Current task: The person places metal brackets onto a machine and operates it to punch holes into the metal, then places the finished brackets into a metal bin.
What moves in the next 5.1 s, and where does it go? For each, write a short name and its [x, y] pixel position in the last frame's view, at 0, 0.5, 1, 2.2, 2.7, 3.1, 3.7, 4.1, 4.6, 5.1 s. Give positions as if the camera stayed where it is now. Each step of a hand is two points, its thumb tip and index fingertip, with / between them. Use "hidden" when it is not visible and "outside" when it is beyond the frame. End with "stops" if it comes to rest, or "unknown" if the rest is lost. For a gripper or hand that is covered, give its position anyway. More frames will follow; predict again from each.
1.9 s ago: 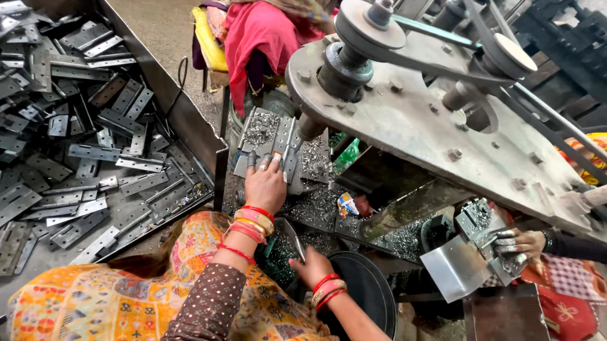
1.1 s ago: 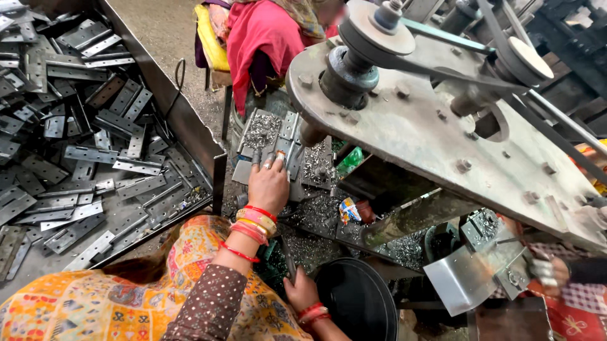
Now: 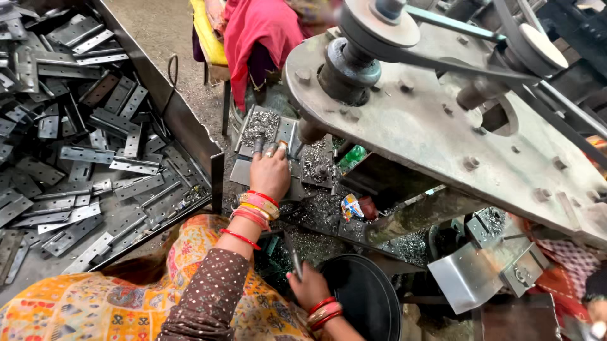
metal press lever handle: [295, 260] [296, 250] [297, 251] [292, 261] [289, 263] [295, 261] [297, 263] [304, 255] [312, 252] [304, 252]
steel hinge bracket: [285, 142] [285, 159] [283, 184] [284, 164] [281, 155] [287, 157] [287, 143] [291, 138] stops
steel hinge bracket: [70, 216] [70, 216] [70, 216] [70, 216] [70, 216] [70, 216] [70, 216] [70, 216] [61, 206] [77, 199]
left hand: [284, 164]/[282, 165] [286, 188]/[281, 191] [287, 195]/[285, 190] [280, 184]/[278, 176] [278, 176]/[276, 173] [282, 175]/[282, 172] [284, 169]/[283, 165] [262, 184]/[264, 174] [85, 204]/[85, 204] [80, 211]/[77, 194]
right hand: [288, 273]/[300, 273] [291, 270]/[306, 271] [290, 269]/[303, 269] [287, 273]/[298, 272] [282, 274]/[293, 273] [289, 279]/[301, 278] [290, 279]/[303, 272] [295, 270]/[304, 267] stops

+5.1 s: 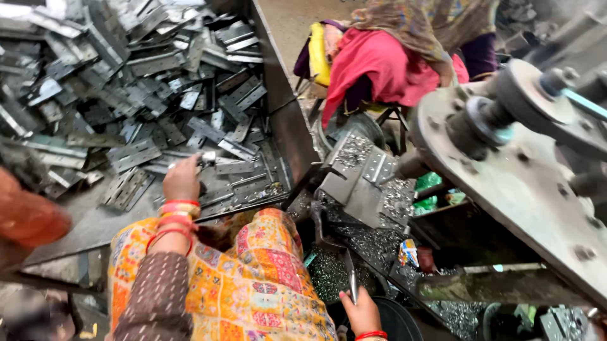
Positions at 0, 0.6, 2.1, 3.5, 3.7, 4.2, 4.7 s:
metal press lever handle: [352, 279] [348, 281] [332, 287] [343, 284] [341, 286] [347, 274] [348, 280]
steel hinge bracket: [197, 160] [376, 202] [375, 189] [382, 179] [386, 176] stops
left hand: [193, 170]/[196, 156] [368, 215]/[369, 189] [366, 206]/[364, 200] [366, 200]/[366, 196] [371, 195]/[371, 192] stops
right hand: [342, 294]/[351, 295] [338, 296]/[349, 301] [324, 300]/[335, 300] [333, 300]/[347, 307] [333, 299]/[343, 303] [338, 293]/[351, 298] [338, 297]/[348, 302]

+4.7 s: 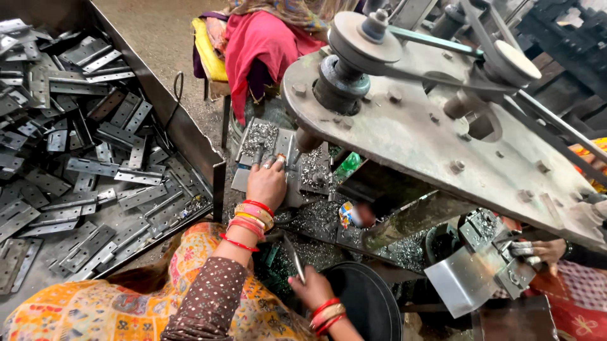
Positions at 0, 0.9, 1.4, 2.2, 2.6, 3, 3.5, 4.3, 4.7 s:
steel hinge bracket: [285, 151] [284, 179] [286, 176] [284, 172] [285, 172] [283, 172] [285, 167] [284, 159] [286, 148]
left hand: [281, 176]/[281, 176] [287, 200]/[287, 186] [287, 195]/[282, 186] [284, 189]/[282, 189] [282, 190]/[278, 186] [283, 189]/[277, 185] [280, 187]/[279, 185] stops

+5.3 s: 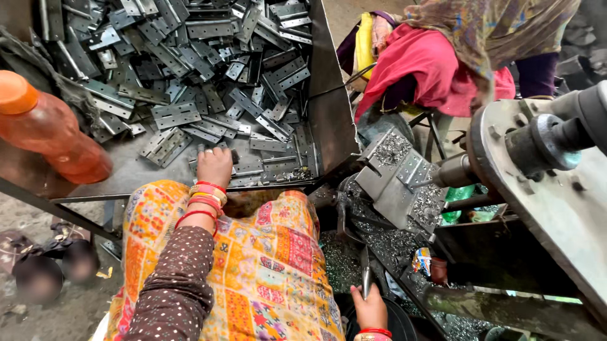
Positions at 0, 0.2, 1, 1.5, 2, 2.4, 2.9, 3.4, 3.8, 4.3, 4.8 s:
metal press lever handle: [366, 277] [368, 277] [364, 274] [367, 277] [363, 273] [365, 280] [354, 283] [349, 281] [354, 280] [348, 282] [349, 280]
steel hinge bracket: [414, 170] [414, 170] [414, 170] [414, 170] [414, 170] [414, 170] [421, 175] [424, 171] [427, 171] [430, 164] hidden
dark steel hinge bracket: [218, 157] [219, 160] [223, 164] [231, 161] [382, 198] [402, 221] [403, 202] [407, 197] [409, 197] [413, 191] [417, 181]
left hand: [223, 155]/[222, 156] [228, 159]/[224, 156] [239, 160]/[239, 159] [224, 159]/[229, 151] [369, 190]/[378, 175] [383, 241]/[387, 217] [395, 212]/[392, 205] [395, 208]/[394, 201] [392, 211]/[392, 206] [394, 210]/[391, 208] [398, 200]/[394, 200]
right hand: [353, 288]/[361, 293] [355, 287]/[363, 291] [352, 288]/[359, 293] [355, 290]/[362, 296] [351, 291]/[365, 297] [351, 292]/[365, 300] [345, 291]/[353, 296] [341, 291]/[349, 296] [343, 293]/[355, 298] [337, 292]/[347, 296] [337, 293]/[346, 295]

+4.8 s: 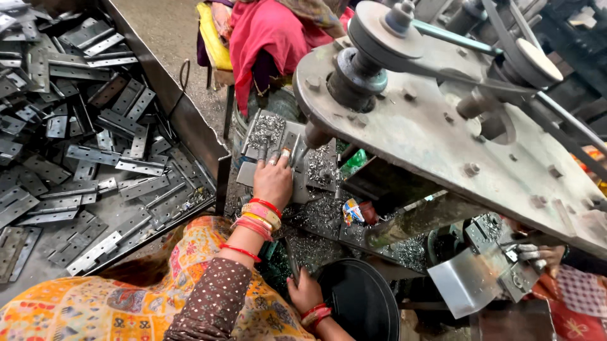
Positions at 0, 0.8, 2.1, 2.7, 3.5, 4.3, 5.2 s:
metal press lever handle: [293, 263] [296, 261] [298, 257] [300, 250] [297, 270] [293, 265] [315, 249]
dark steel hinge bracket: [292, 151] [292, 147] [289, 178] [290, 171] [294, 166] [293, 153] [297, 144]
left hand: [288, 174]/[286, 176] [288, 171]/[288, 170] [295, 191]/[286, 177] [290, 190]/[285, 181] [293, 180]/[288, 178] [287, 180]/[285, 178] [175, 187]/[175, 178]
right hand: [288, 281]/[297, 278] [290, 278]/[303, 276] [294, 276]/[309, 276] [296, 274]/[313, 272] [292, 284]/[305, 284] [288, 282]/[296, 280] [306, 266]/[317, 265]

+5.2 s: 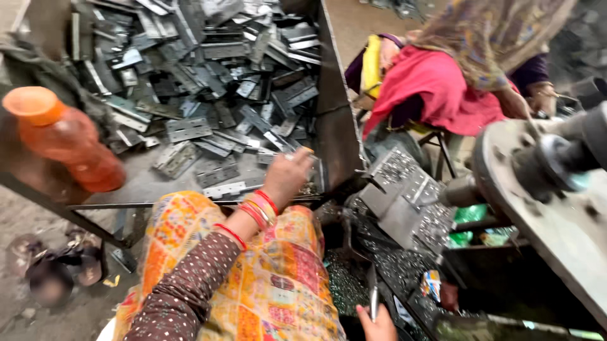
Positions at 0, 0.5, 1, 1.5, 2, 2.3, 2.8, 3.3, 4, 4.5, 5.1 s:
metal press lever handle: [374, 296] [374, 293] [369, 293] [364, 293] [363, 294] [364, 295] [354, 297] [346, 298] stops
dark steel hinge bracket: [422, 192] [422, 192] [422, 192] [422, 192] [422, 192] [419, 192] [420, 187] [422, 186] [426, 180] hidden hidden
steel hinge bracket: [223, 144] [206, 142] [223, 148] [355, 182] [406, 233] [405, 219] [407, 214] [409, 213] [414, 208] [418, 202] [421, 195]
left hand: [301, 174]/[305, 168] [217, 142]/[214, 136] [232, 147]/[231, 146] [339, 204]/[348, 195] [377, 257]/[383, 234] [387, 234]/[387, 224] [388, 228]/[389, 219] [387, 228]/[387, 220] [392, 225]/[391, 219] [394, 219]/[392, 217] [399, 214]/[397, 213]
right hand: [358, 306]/[367, 311] [349, 284]/[364, 292] unknown

